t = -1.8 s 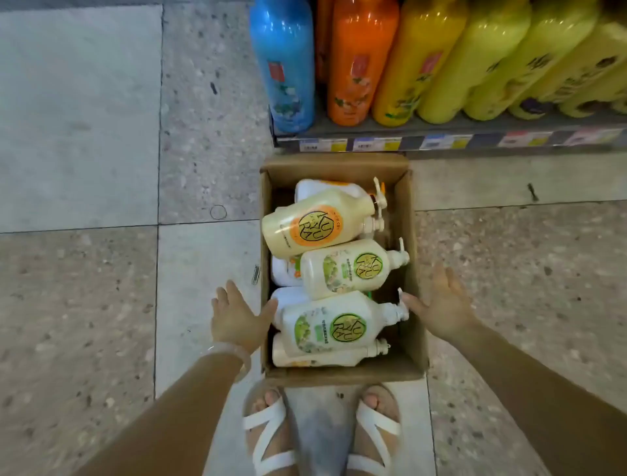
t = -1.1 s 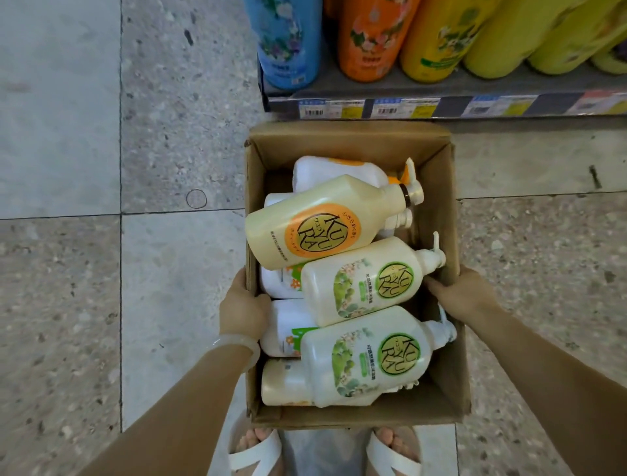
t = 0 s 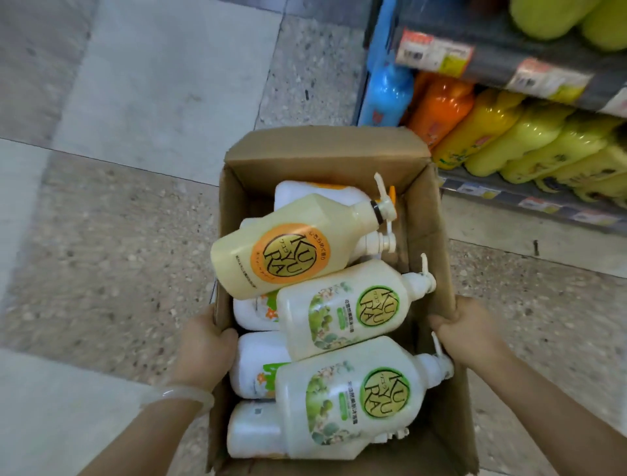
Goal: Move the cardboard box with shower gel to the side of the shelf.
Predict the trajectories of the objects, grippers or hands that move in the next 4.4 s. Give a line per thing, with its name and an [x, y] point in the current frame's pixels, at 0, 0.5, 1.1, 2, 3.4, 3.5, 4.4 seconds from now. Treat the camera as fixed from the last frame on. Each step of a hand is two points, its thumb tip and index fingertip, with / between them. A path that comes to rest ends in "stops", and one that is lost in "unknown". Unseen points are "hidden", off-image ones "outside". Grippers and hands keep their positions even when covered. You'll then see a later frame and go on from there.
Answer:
cardboard box: [338, 304] outside hidden hidden outside outside outside
left hand: [230, 329]/[231, 329] outside unknown
right hand: [433, 316]/[441, 329] [411, 177]/[425, 204] unknown

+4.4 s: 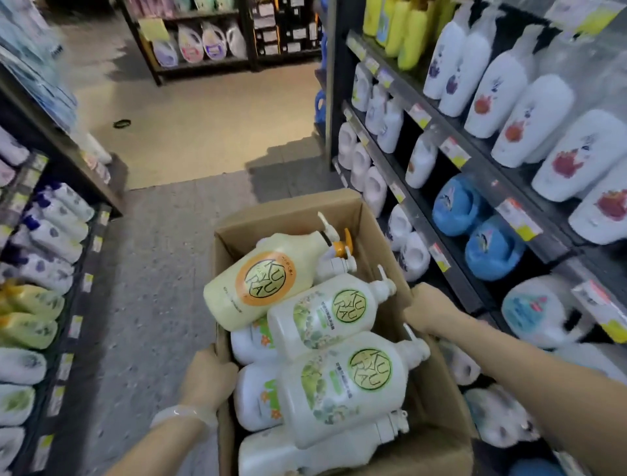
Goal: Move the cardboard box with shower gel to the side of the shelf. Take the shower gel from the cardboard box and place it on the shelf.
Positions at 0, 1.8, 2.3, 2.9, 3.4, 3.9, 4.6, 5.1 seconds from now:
cardboard box: [333, 339] [308, 205] [306, 198] stops
green-label Kuyura pump bottle: [324, 316] [324, 316] [324, 316] [324, 316] [324, 316] [313, 190] [313, 193] [311, 180]
green-label Kuyura pump bottle: [345, 386] [345, 386] [345, 386] [345, 386] [345, 386] [316, 206] [315, 206] [324, 192]
left hand: [224, 369]/[227, 374] [282, 208]/[282, 209] [286, 203]/[279, 207] [292, 170]/[289, 172] [308, 184]/[307, 185] [312, 196]/[313, 186] [316, 200]/[308, 186] [313, 184]/[309, 177]
right hand: [407, 310]/[415, 313] [330, 197]/[331, 198] [323, 189]/[330, 192] [321, 173]/[325, 178] [311, 189]/[323, 201] [310, 197]/[327, 212] [308, 199]/[324, 211] [313, 189]/[331, 194]

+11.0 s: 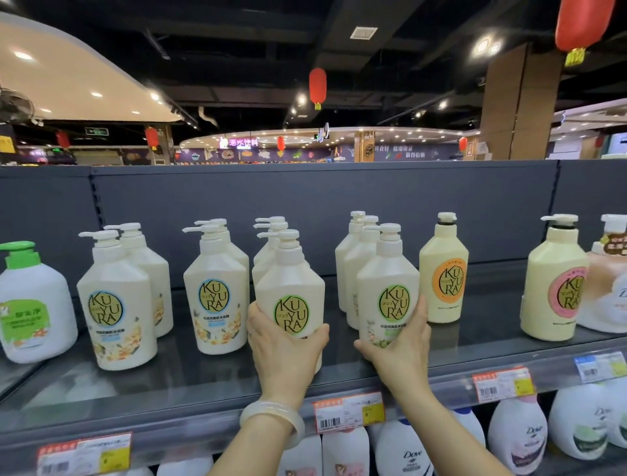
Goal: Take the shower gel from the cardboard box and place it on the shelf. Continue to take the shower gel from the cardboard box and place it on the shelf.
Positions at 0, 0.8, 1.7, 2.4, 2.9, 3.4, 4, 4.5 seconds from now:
green-label Kuyura pump bottle: [290, 309] [290, 309] [286, 322] hidden hidden hidden hidden hidden
green-label Kuyura pump bottle: [388, 296] [385, 298] [352, 355] hidden hidden hidden hidden hidden
left hand: [327, 327]/[264, 300] [324, 343]/[269, 313] outside unknown
right hand: [354, 343]/[420, 291] [353, 346]/[413, 292] outside/[91, 463] unknown

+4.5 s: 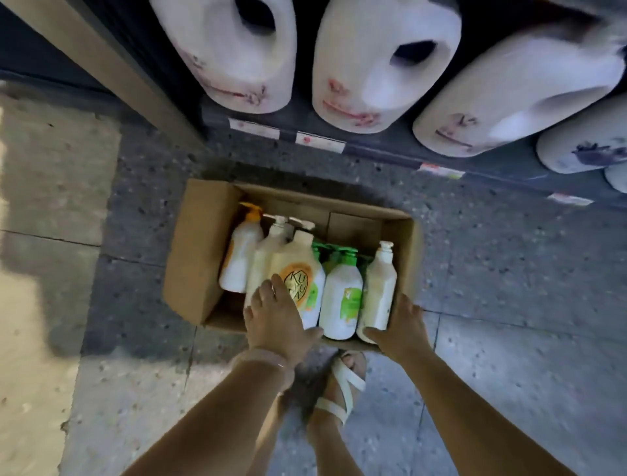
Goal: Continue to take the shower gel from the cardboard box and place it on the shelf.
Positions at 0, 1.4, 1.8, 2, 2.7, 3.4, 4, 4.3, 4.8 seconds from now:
orange-label cream Kuyura pump bottle: [295, 283] [304, 282] [304, 281] [306, 283] [309, 275] hidden hidden hidden hidden
blue-label Kuyura pump bottle: [377, 296] [368, 297] [366, 299] [367, 300] [372, 278] hidden hidden hidden hidden
left hand: [323, 321]/[272, 267] [325, 296]/[282, 262] [324, 298]/[280, 260] [328, 296]/[281, 261] [341, 286]/[286, 262] unknown
right hand: [364, 328]/[395, 297] [358, 291]/[371, 297] [343, 294]/[375, 285] [346, 307]/[373, 286] [340, 291]/[389, 267] unknown

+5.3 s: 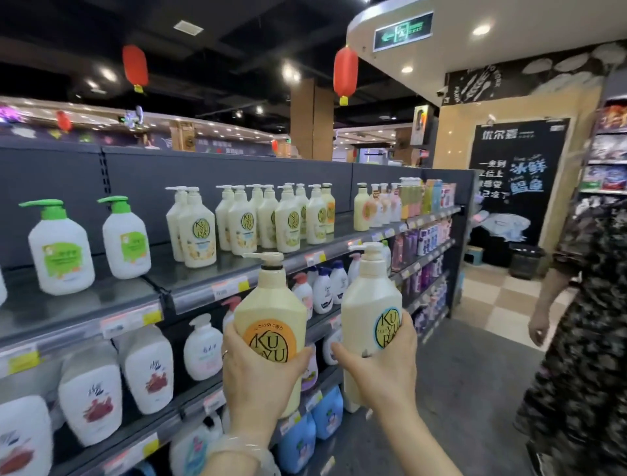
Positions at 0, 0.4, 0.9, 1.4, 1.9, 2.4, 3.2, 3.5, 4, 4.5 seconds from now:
orange-label cream Kuyura pump bottle: [269, 343] [252, 292] [223, 264] [205, 247] [217, 242] [283, 232] [348, 209] [340, 212] stops
blue-label Kuyura pump bottle: [371, 329] [314, 273] [264, 245] [257, 224] [253, 227] [248, 229] stops
left hand: [313, 349]/[241, 317] [284, 290]/[226, 281] [251, 261]/[201, 256] [232, 247]/[181, 236] [244, 241]/[196, 230] [306, 235]/[268, 221] [362, 212]/[336, 203] [353, 215]/[330, 208] [350, 224]/[337, 210] [357, 220]/[339, 210]
right hand: [333, 343]/[391, 301] [294, 286]/[322, 258] [251, 261]/[269, 232] [239, 232]/[269, 214] [237, 238]/[268, 219] [308, 225]/[309, 221] [367, 212]/[363, 211] [355, 215]/[351, 216] [348, 218]/[343, 217] [350, 217]/[347, 215]

